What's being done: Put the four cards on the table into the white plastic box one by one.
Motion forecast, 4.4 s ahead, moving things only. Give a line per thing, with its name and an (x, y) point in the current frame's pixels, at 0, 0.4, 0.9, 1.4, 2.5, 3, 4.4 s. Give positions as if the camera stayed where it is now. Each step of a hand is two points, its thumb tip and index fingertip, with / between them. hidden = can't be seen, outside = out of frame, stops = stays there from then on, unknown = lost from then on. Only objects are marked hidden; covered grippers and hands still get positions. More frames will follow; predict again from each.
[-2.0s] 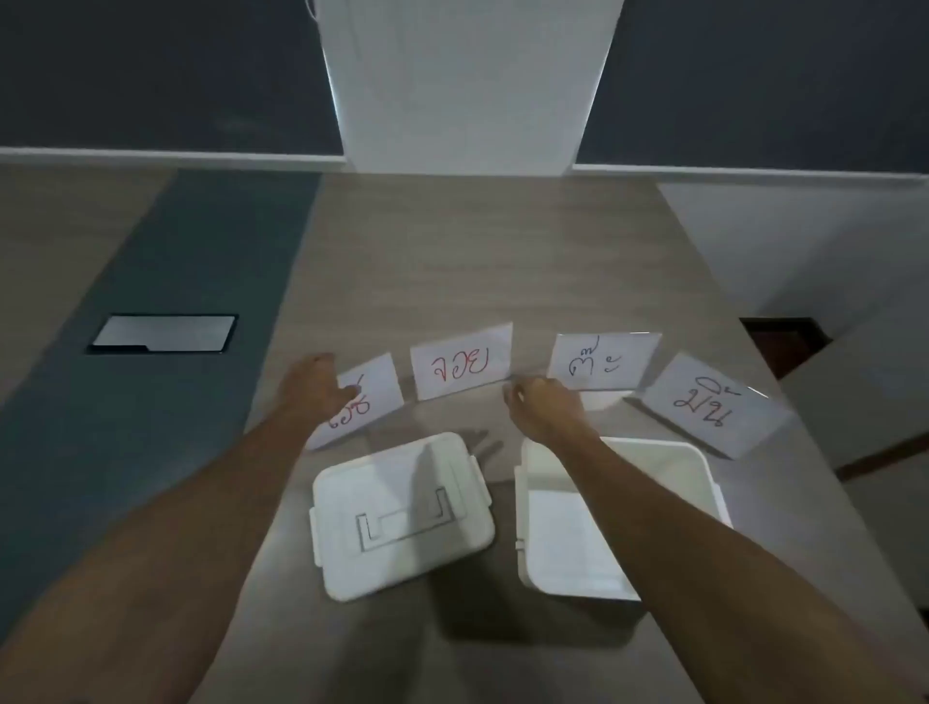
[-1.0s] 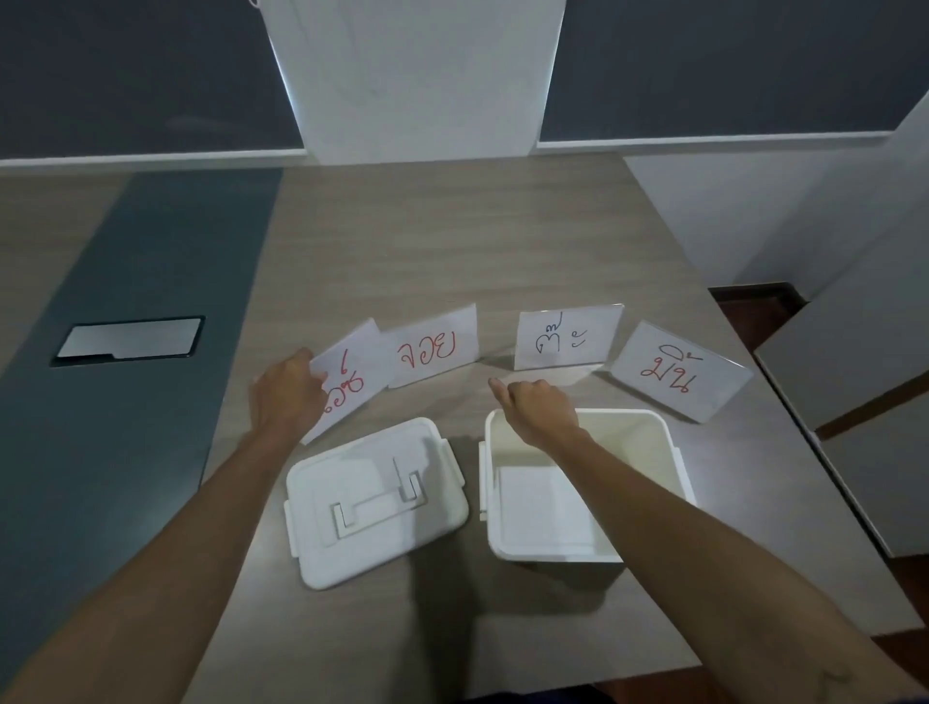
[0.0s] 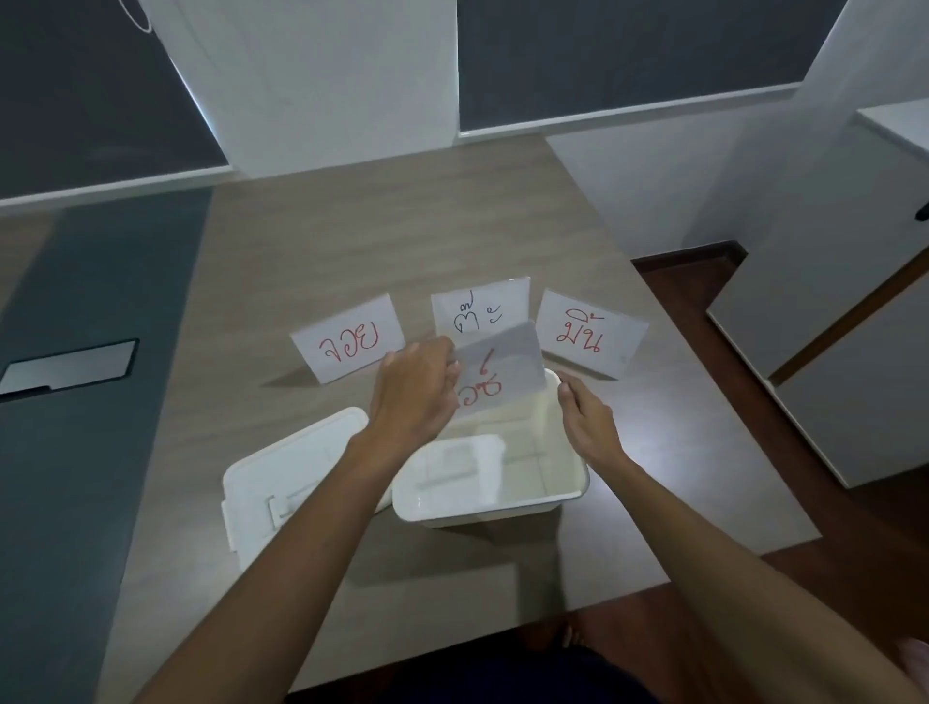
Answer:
white card with red Thai writing เอซ์: (489, 372) (501, 465) hidden hidden hidden hidden hidden
white card with red Thai writing จอย: (348, 340) (348, 340) (348, 340) (348, 340) (354, 308) (459, 388) hidden
white plastic box: (489, 453) (485, 444) (484, 445) (476, 438) (459, 417) stops
left hand: (448, 355)/(446, 359) (475, 442)/(478, 442) (497, 475)/(472, 513) (443, 373)/(435, 397) (328, 289)/(333, 292) (423, 377)/(431, 379) (390, 392)/(363, 365)
right hand: (566, 386)/(551, 376) (564, 385)/(548, 376) (563, 385)/(546, 378) (552, 375)/(536, 369) (527, 352)/(513, 347) (527, 353)/(514, 353) (504, 338)/(506, 320)

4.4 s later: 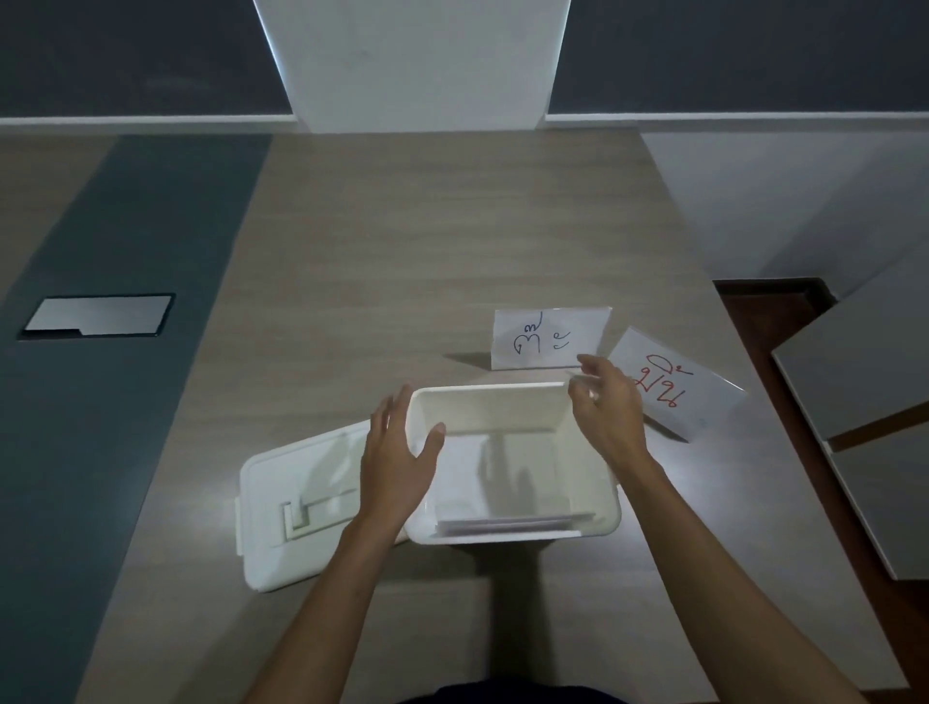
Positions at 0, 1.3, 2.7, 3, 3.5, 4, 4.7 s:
white card with blue Thai writing: (547, 338) (498, 417) hidden hidden hidden hidden hidden
white card with red Thai writing มิ้น: (672, 383) (672, 383) (672, 383) (665, 380) (621, 350) (500, 375) (497, 503)
left hand: (437, 425)/(411, 385) (406, 422)/(410, 388) stops
right hand: (576, 381)/(580, 357) (539, 403)/(530, 392) (588, 368)/(589, 349) (664, 378)/(670, 345) (643, 339)/(634, 323) (532, 380)/(512, 366) (509, 486)/(478, 480)

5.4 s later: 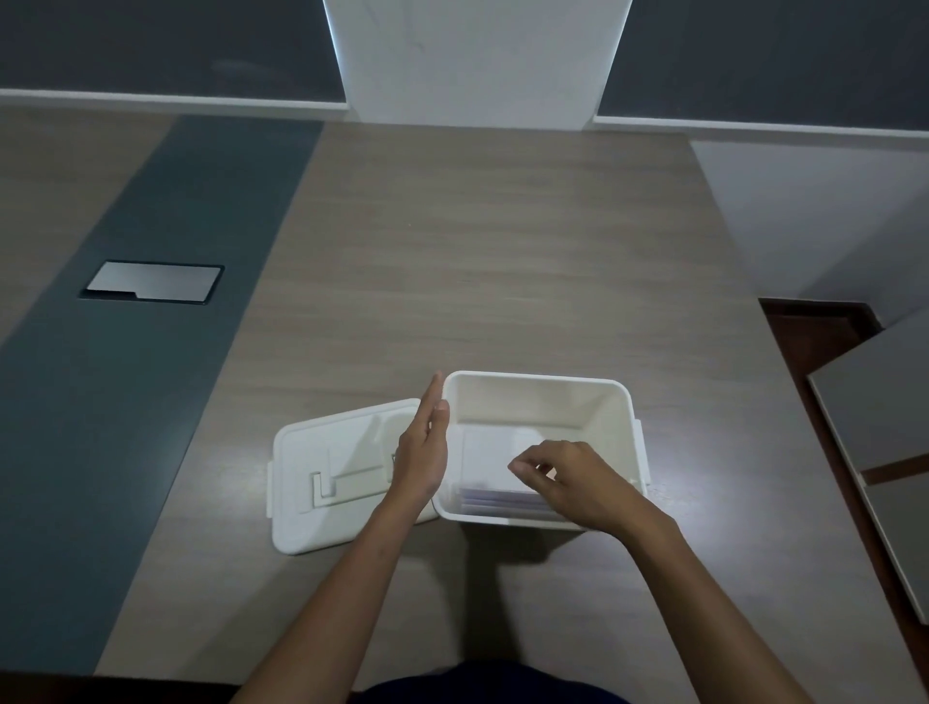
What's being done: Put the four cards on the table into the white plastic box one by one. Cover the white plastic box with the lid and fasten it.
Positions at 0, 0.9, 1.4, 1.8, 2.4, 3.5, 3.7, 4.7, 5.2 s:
white plastic lid with handle: (353, 475) (354, 473) (348, 470) (334, 431) (398, 355) (543, 447) (544, 449) (538, 394) (536, 390)
white plastic box: (540, 449) (540, 449) (540, 449) (540, 449) (540, 449) (536, 469) (538, 470) (531, 427) (529, 421)
left hand: (442, 400)/(442, 370) (333, 481)/(276, 507) (328, 478)/(266, 502) (311, 440)/(279, 491) (358, 370)/(327, 393) (508, 443)/(430, 420) (506, 440)/(431, 417) (501, 381)/(446, 354) (499, 372)/(446, 397)
right hand: (518, 464)/(512, 472) (581, 419)/(604, 379) (581, 421)/(604, 381) (582, 421)/(603, 381) (575, 385)/(583, 359) (623, 434)/(644, 408) (623, 436)/(639, 412) (615, 381)/(624, 365) (612, 376)/(631, 390)

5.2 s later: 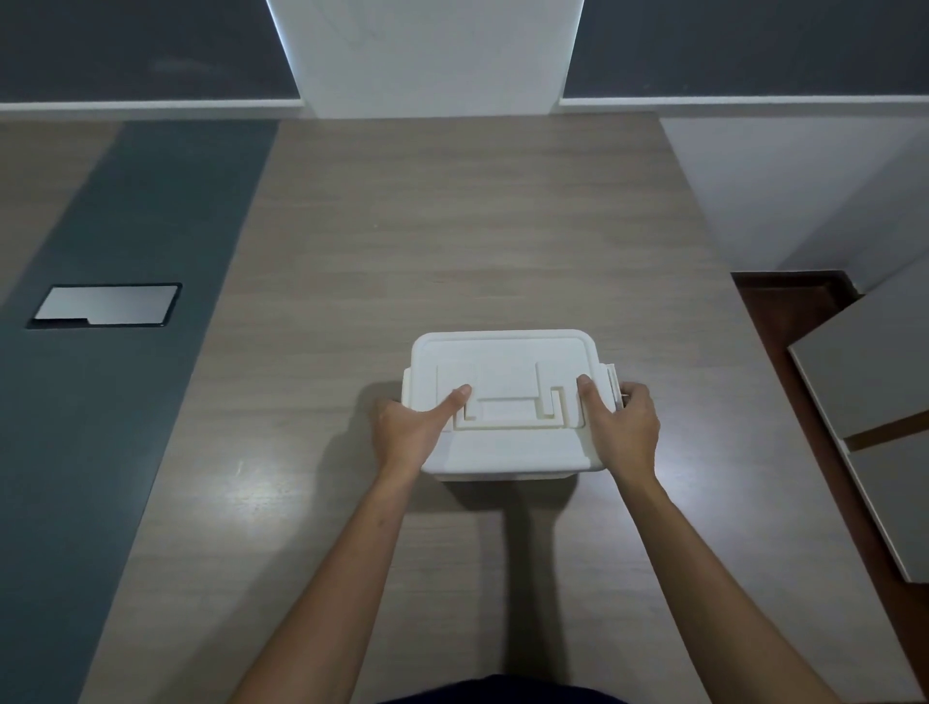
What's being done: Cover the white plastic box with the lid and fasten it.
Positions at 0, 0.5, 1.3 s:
white plastic lid with handle: (507, 402) (504, 394) (498, 369)
white plastic box: (507, 428) (504, 421) (497, 399)
left hand: (468, 384)/(418, 411) (459, 387)/(403, 382) (452, 363)/(402, 354)
right hand: (587, 378)/(607, 390) (588, 374)/(608, 373) (591, 346)/(592, 345)

